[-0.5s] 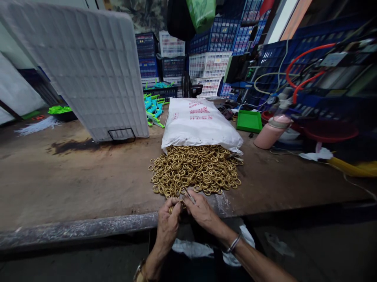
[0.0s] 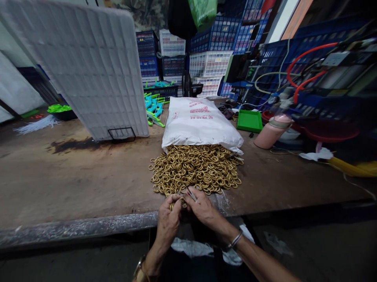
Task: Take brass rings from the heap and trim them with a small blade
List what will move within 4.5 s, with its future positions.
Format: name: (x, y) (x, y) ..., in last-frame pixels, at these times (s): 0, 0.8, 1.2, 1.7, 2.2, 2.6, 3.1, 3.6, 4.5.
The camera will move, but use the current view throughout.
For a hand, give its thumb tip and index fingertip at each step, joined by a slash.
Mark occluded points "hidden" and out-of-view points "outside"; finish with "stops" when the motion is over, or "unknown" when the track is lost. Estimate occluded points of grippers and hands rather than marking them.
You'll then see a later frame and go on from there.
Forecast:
small trimming blade: (191, 194) (194, 191) (193, 197) (189, 199) (186, 203) (195, 189) (185, 202) (189, 191) (190, 187)
handful of brass rings: (176, 205) (178, 205) (176, 206) (177, 206) (176, 207) (180, 205) (176, 207) (180, 211) (172, 216)
left hand: (183, 199)/(183, 200) (186, 197)/(187, 202) (183, 198)/(184, 203) (183, 197)/(182, 203) (181, 199)/(182, 204) (184, 199)/(183, 206) (183, 200)/(182, 205) (180, 207)/(179, 211) (173, 202)/(174, 204)
right hand: (184, 194)/(188, 202) (185, 191)/(188, 198) (184, 195)/(187, 202) (190, 202)/(186, 205) (194, 209)/(186, 204) (198, 195)/(194, 194) (194, 208)/(184, 202) (197, 197)/(192, 194) (190, 187)/(189, 189)

